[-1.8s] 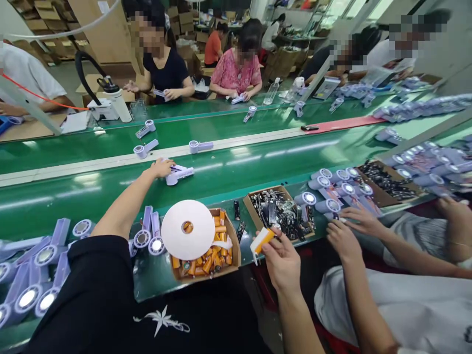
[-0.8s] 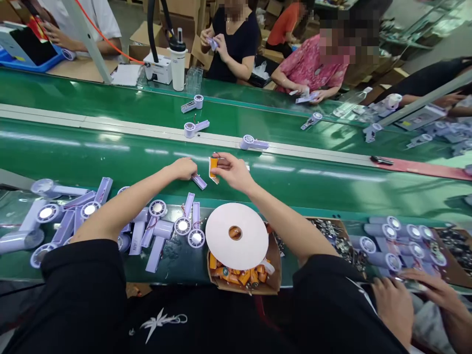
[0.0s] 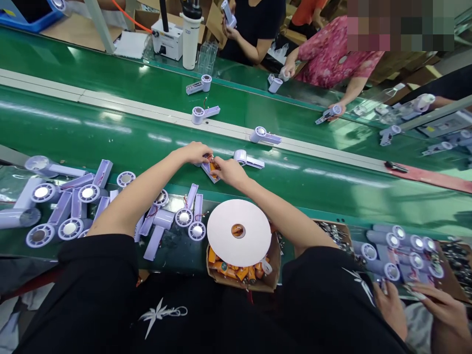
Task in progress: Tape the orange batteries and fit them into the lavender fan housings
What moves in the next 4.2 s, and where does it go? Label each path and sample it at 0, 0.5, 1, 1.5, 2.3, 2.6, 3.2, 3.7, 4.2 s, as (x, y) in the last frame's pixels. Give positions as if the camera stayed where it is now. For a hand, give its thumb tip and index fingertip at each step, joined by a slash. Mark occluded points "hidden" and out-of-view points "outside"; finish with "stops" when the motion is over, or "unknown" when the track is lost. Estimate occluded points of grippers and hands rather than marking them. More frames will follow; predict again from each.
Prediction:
white tape roll: (238, 232) (238, 232) (238, 227) (214, 214) (211, 245) (216, 242) (248, 245) (253, 248) (253, 248)
lavender fan housing: (209, 168) (217, 167) (267, 197) stops
lavender fan housing: (247, 159) (247, 159) (247, 159) (247, 159) (247, 159) (247, 159) (247, 159) (286, 145) hidden
orange battery: (213, 167) (225, 170) (274, 200) stops
orange battery: hidden hidden hidden hidden (274, 271) (271, 260) (392, 284) (339, 291) (327, 256)
left hand: (207, 162)/(207, 161) (209, 157)/(211, 157) (220, 258)/(240, 235) (205, 243)/(214, 222) (192, 259)/(213, 254) (194, 253)/(219, 252) (222, 266)/(249, 244) (282, 160)/(281, 152) unknown
right hand: (211, 174)/(211, 164) (223, 177)/(219, 165) (252, 262)/(253, 256) (227, 303)/(227, 295) (266, 277)/(263, 257) (264, 267)/(260, 248) (410, 292)/(401, 275) (354, 296)/(343, 278) (338, 261)/(326, 236)

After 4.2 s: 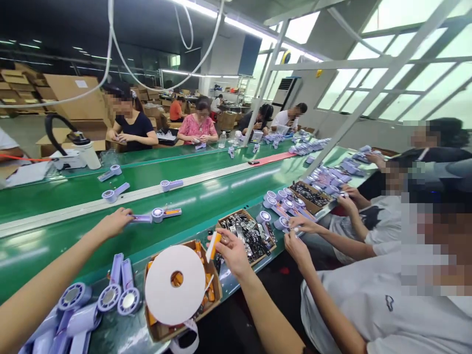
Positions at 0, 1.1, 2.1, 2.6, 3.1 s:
lavender fan housing: hidden (141, 230) (146, 227) (146, 224) (154, 224)
orange battery: (215, 246) (153, 217) (148, 220) hidden hidden
right hand: (213, 245)/(213, 233) (147, 224)/(143, 217) (144, 221)/(144, 214) (146, 229)/(148, 227) (153, 228)/(155, 224)

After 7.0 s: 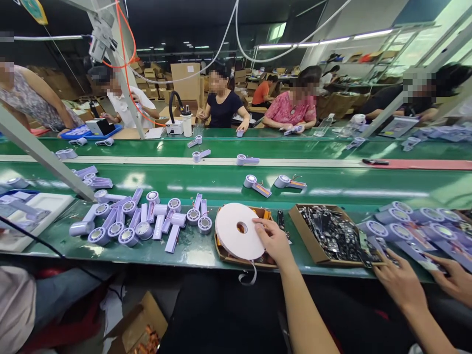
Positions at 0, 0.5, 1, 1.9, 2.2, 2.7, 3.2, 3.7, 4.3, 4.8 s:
white tape roll: (240, 231) (239, 230) (228, 226) (192, 233) (201, 231) (205, 232) (240, 269) (241, 243) stops
lavender fan housing: (204, 217) (204, 217) (204, 217) (204, 217) (204, 217) (204, 217) (204, 217) (210, 211) (233, 187) (232, 189)
orange battery: hidden hidden hidden (272, 217) (268, 220) (251, 212) (342, 208) (305, 209) (245, 178) (255, 179)
right hand: (255, 226)/(252, 222) (267, 221)/(263, 217) (256, 278)/(252, 273) (265, 229)/(269, 221) (266, 232)/(274, 222) (241, 232)/(238, 213) (324, 220)/(330, 209) (296, 226)/(307, 215) (237, 186)/(237, 179) (234, 198)/(232, 194)

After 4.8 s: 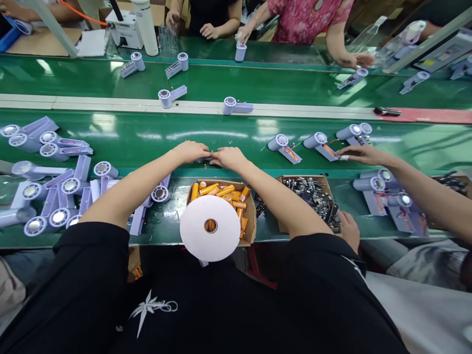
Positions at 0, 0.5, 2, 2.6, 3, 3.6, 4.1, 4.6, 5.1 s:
white tape roll: (210, 227) (210, 227) (183, 214) (185, 211) (216, 250) (218, 199) stops
lavender fan housing: (206, 158) (246, 171) stops
lavender fan housing: (162, 189) (162, 189) (162, 189) (162, 189) (162, 189) (184, 169) (192, 158) (196, 159) (203, 157)
orange battery: (233, 155) (253, 171) stops
orange battery: hidden hidden (236, 205) (229, 211) (305, 196) (288, 215) (217, 146) (203, 158) (233, 151)
left hand: (197, 158)/(209, 160) (208, 200)/(223, 192) (172, 237)/(187, 220) (169, 232)/(193, 221) (200, 269)/(218, 248) (174, 180)/(178, 169) (184, 165)/(191, 154) (193, 167)/(199, 155) (199, 171)/(205, 157)
right hand: (212, 163)/(210, 157) (247, 191)/(242, 195) (237, 224)/(235, 216) (222, 232)/(225, 224) (299, 204)/(285, 194) (285, 218)/(296, 207) (210, 152)/(213, 137) (202, 165)/(200, 157) (237, 150)/(231, 146)

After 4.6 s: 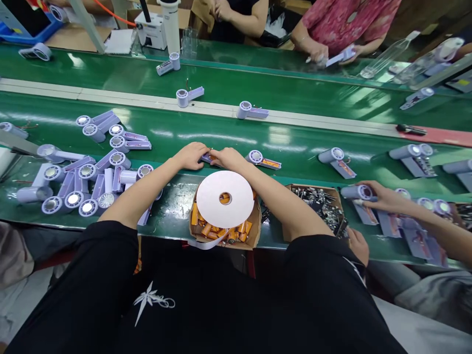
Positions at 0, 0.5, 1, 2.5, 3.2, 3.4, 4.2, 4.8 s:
white tape roll: (225, 199) (225, 199) (215, 187) (199, 204) (208, 233) (214, 195) (217, 199) (217, 199)
lavender fan housing: (206, 158) (213, 157) (232, 150) stops
orange battery: (213, 157) (244, 153) stops
orange battery: hidden hidden hidden (248, 215) (327, 204) (266, 216) (207, 243) (209, 242)
left hand: (202, 165)/(210, 154) (209, 170)/(216, 156) (204, 212)/(219, 194) (190, 226)/(202, 212) (203, 247)/(215, 232) (209, 220)/(218, 201) (209, 233)/(212, 236) (212, 233)/(213, 236)
right hand: (212, 164)/(211, 156) (250, 151)/(244, 147) (229, 237)/(228, 224) (246, 220)/(244, 202) (324, 201)/(312, 192) (277, 214)/(272, 197) (197, 263)/(195, 232) (198, 260)/(200, 236)

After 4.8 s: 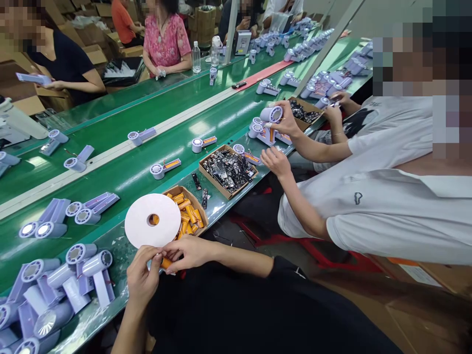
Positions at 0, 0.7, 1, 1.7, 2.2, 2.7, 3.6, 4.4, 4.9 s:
lavender fan housing: (96, 209) (96, 209) (96, 209) (96, 209) (96, 209) (108, 196) (139, 189) (147, 188) (167, 176)
orange battery: (165, 262) (166, 264) (166, 265) (168, 263) (178, 277) (174, 273) (189, 244) (193, 240) (172, 167)
left hand: (159, 253)/(162, 254) (160, 254)/(164, 255) (160, 255)/(164, 255) (159, 254)/(164, 254) (143, 261)/(147, 250) (131, 194)/(125, 204) (133, 193)/(128, 194) (138, 183)/(138, 185) (165, 170)/(164, 173)
right hand: (164, 285)/(161, 264) (165, 285)/(161, 265) (165, 287)/(162, 265) (164, 283)/(160, 265) (174, 282)/(168, 275) (168, 287)/(160, 268) (182, 257)/(172, 242) (194, 245)/(182, 234) (169, 167)/(166, 161)

